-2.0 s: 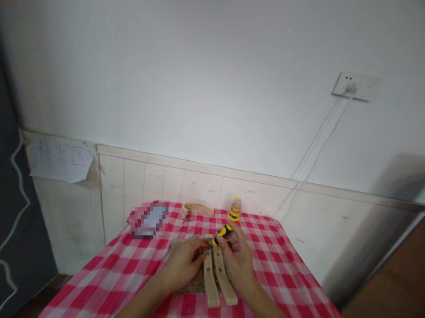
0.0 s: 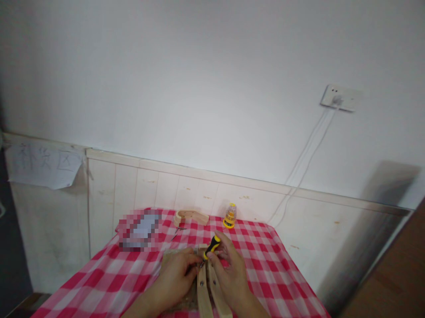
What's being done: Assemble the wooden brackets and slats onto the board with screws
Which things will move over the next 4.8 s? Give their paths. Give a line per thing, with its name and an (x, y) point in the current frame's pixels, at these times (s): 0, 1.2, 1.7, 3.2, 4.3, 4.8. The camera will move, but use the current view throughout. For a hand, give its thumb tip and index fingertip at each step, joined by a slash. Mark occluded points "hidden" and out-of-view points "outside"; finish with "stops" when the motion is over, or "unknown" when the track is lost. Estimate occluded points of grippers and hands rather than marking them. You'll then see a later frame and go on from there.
yellow and black screwdriver: (212, 247) (213, 259) (213, 258) (214, 257) (211, 248) (210, 247)
left hand: (198, 267)/(203, 273) (197, 280)/(205, 285) (198, 278)/(203, 284) (196, 272)/(200, 270) (196, 268)/(203, 267) (196, 268)/(203, 270)
right hand: (211, 250)/(213, 232) (212, 263)/(213, 241) (209, 261)/(213, 243) (212, 260)/(214, 240) (212, 249)/(210, 231) (211, 248)/(208, 231)

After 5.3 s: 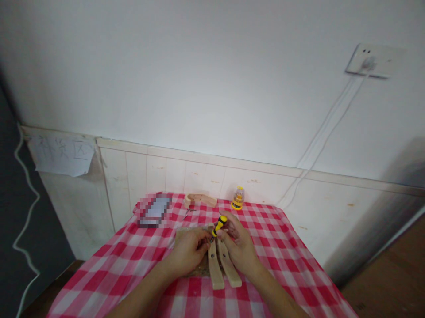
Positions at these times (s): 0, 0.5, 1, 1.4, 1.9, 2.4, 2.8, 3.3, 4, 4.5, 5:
yellow and black screwdriver: (218, 226) (225, 229) (225, 232) (222, 234) (222, 234) (224, 233) (227, 225) (222, 226) (222, 226) (224, 226) (227, 230)
left hand: (206, 243)/(213, 245) (207, 244)/(215, 240) (206, 250)/(215, 255) (205, 250)/(214, 255) (205, 249)/(214, 256) (207, 248)/(213, 247) (206, 241)/(212, 240) (206, 242)/(213, 241) (207, 242)/(214, 241) (206, 242)/(213, 239) (208, 250)/(214, 254)
right hand: (219, 230)/(218, 214) (223, 231)/(226, 216) (223, 234)/(226, 220) (220, 235)/(221, 219) (219, 235)/(220, 219) (220, 233)/(222, 219) (224, 226)/(229, 211) (221, 229)/(221, 212) (220, 229)/(221, 214) (220, 228)/(224, 213) (223, 232)/(227, 216)

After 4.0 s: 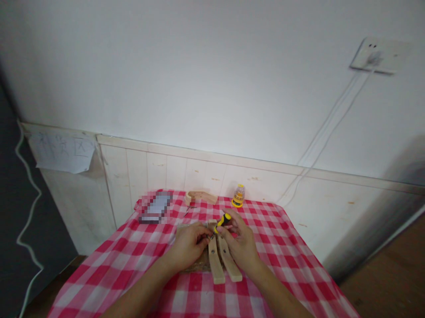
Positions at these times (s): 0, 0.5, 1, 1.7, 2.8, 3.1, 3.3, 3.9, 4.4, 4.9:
left hand: (208, 239)/(214, 238) (207, 239)/(214, 236) (209, 247)/(215, 250) (209, 247)/(215, 251) (204, 236)/(211, 236) stops
right hand: (220, 226)/(222, 211) (221, 225)/(225, 210) (224, 229)/(228, 213) (221, 231)/(222, 215) (224, 221)/(231, 208) (223, 223)/(227, 207) (221, 225)/(224, 205) (220, 225)/(223, 211) stops

